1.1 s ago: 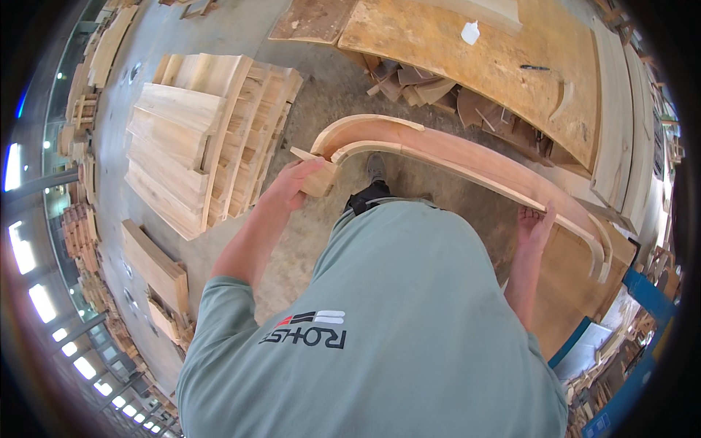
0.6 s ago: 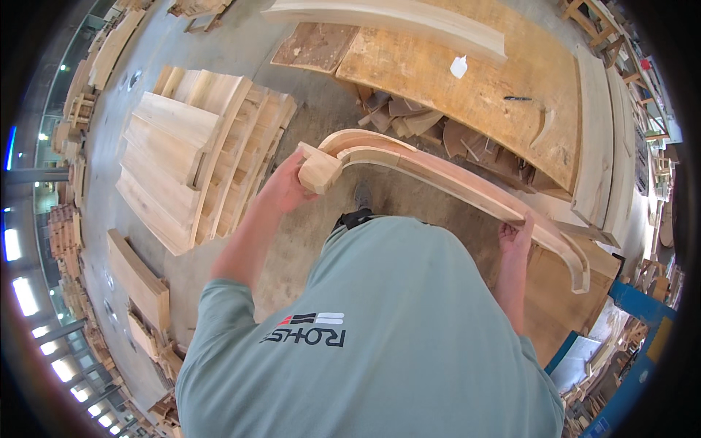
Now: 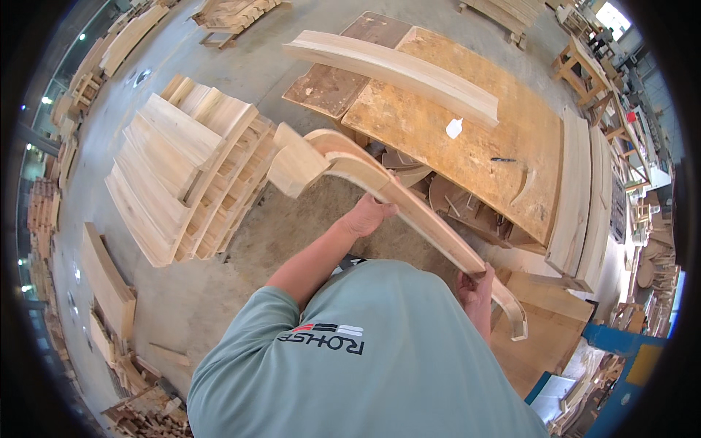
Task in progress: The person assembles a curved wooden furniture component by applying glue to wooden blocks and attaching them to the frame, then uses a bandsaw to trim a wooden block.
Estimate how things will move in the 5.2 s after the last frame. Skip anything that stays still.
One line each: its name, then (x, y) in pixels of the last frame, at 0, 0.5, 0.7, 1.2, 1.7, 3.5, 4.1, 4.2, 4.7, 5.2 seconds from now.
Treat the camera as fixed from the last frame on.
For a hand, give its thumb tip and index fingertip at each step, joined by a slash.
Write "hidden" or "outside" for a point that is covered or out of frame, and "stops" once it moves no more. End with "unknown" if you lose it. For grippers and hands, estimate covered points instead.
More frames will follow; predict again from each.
curved wooden frame with end block: (414, 210) (405, 211) (401, 212) (391, 207) (388, 219) (395, 168) (369, 140) stops
left hand: (395, 205)/(396, 177) (389, 186)/(392, 186) (388, 187)/(390, 190) (358, 186)/(345, 181) (292, 175)/(303, 120) (279, 85)/(291, 87) (300, 94)/(301, 97) (303, 90)/(308, 93) stops
right hand: (488, 260)/(475, 263) (458, 279)/(469, 281) (447, 269)/(465, 249) (435, 271)/(449, 262) (452, 282)/(464, 268) (385, 161)/(392, 167) (389, 163)/(394, 138) (392, 165)/(396, 140) (394, 168)/(399, 142) (389, 164)/(397, 141)

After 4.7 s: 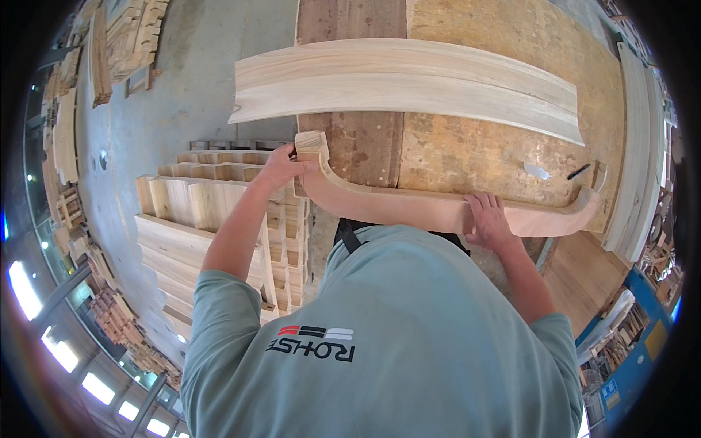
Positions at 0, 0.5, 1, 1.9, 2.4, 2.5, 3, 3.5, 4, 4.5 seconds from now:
curved wooden frame with end block: (429, 211) (430, 208) (478, 212) (446, 214) (447, 209) (449, 209) (450, 222) (439, 219) (425, 206) (409, 203)
small white glue bottle: (537, 171) (537, 171) (537, 171) (537, 171) (537, 171) (537, 171) (537, 171) (537, 171) (446, 151) (348, 153)
left hand: (313, 166)/(308, 151) (308, 154)/(304, 147) (271, 124)/(271, 134) (279, 134)/(282, 148) (278, 132)/(281, 147) (277, 135)/(278, 149) (269, 152)/(260, 156) (278, 128)/(269, 130) (289, 134)/(278, 127) (307, 157)/(284, 152)
right hand: (471, 236)/(468, 197) (464, 230)/(465, 193) (595, 196)/(596, 196) (595, 196)/(594, 202) (597, 192)/(595, 199) (596, 191)/(595, 199) (586, 195)/(589, 196) (532, 183)/(544, 165) (441, 160)/(439, 150) (353, 163)/(362, 162)

